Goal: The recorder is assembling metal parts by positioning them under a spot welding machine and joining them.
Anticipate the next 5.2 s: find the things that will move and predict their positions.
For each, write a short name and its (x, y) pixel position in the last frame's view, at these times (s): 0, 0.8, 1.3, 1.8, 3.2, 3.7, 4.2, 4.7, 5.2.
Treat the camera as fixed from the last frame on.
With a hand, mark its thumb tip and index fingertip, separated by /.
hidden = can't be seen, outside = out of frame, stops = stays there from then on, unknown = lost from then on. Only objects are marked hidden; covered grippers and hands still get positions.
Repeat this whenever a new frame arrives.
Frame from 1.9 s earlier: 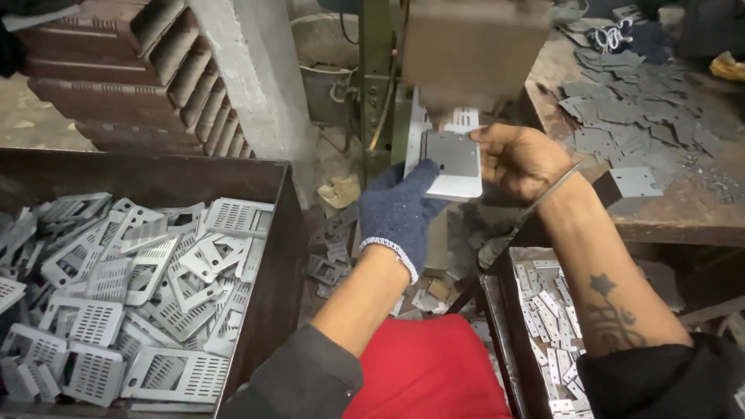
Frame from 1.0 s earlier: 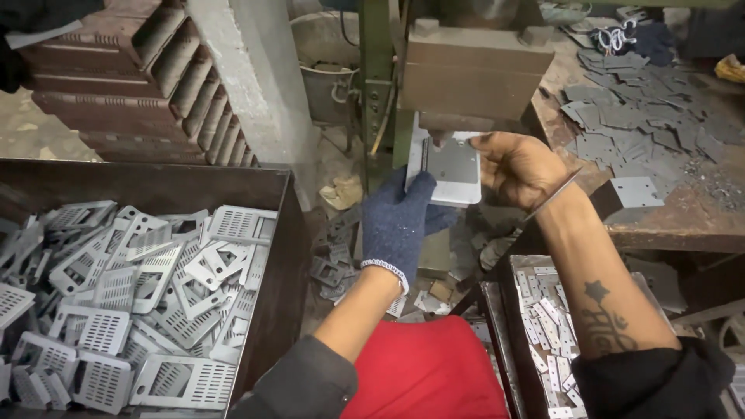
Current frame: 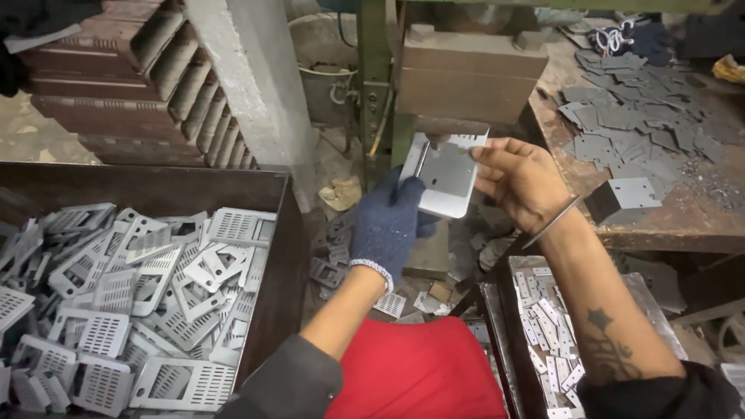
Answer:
slotted metal panel with gray cover flap: (443, 170) (436, 175) (444, 172) (453, 181) hidden hidden hidden hidden hidden
slotted metal panel with square opening: (243, 227) (243, 227) (243, 227) (243, 227) (243, 227) (259, 232) (217, 201) (347, 233) (416, 269)
left hand: (416, 180)/(422, 173) (418, 188)/(410, 167) (426, 181)/(418, 157) (427, 192)/(423, 165) (218, 243)/(219, 238) (255, 253)/(255, 242) (206, 232)/(206, 216) (313, 249)/(283, 212) (411, 285)/(417, 280)
right hand: (484, 152)/(482, 146) (483, 150)/(474, 139) (493, 140)/(483, 136) (494, 154)/(489, 153) unknown

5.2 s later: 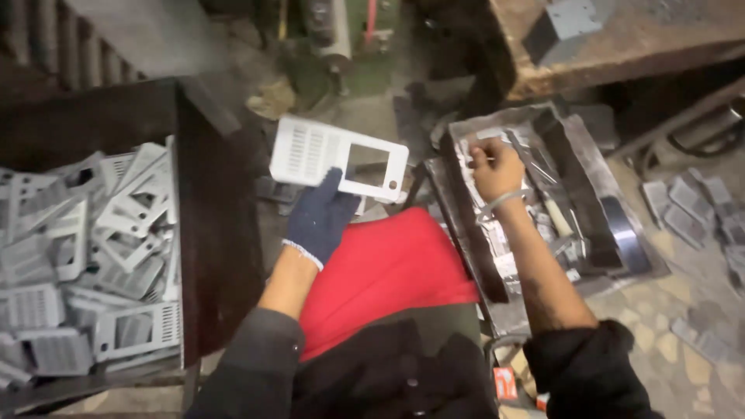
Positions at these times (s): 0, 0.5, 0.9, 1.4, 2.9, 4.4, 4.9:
slotted metal panel with square opening: (339, 158) (354, 184) (348, 174) (348, 174) (334, 144) outside outside
small metal hinge: hidden hidden (470, 151) (371, 192) (363, 162) (347, 9) outside
left hand: (335, 175)/(342, 169) (353, 205)/(354, 188) (345, 198)/(348, 181) (347, 202)/(351, 188) (327, 173)/(332, 165) (282, 8)/outside (247, 10)/(256, 6)
right hand: (473, 150)/(471, 149) (483, 186)/(502, 173) (471, 148)/(487, 149) (381, 191)/(381, 181) (404, 174)/(394, 171) (398, 6)/(395, 11) (395, 4)/(394, 9)

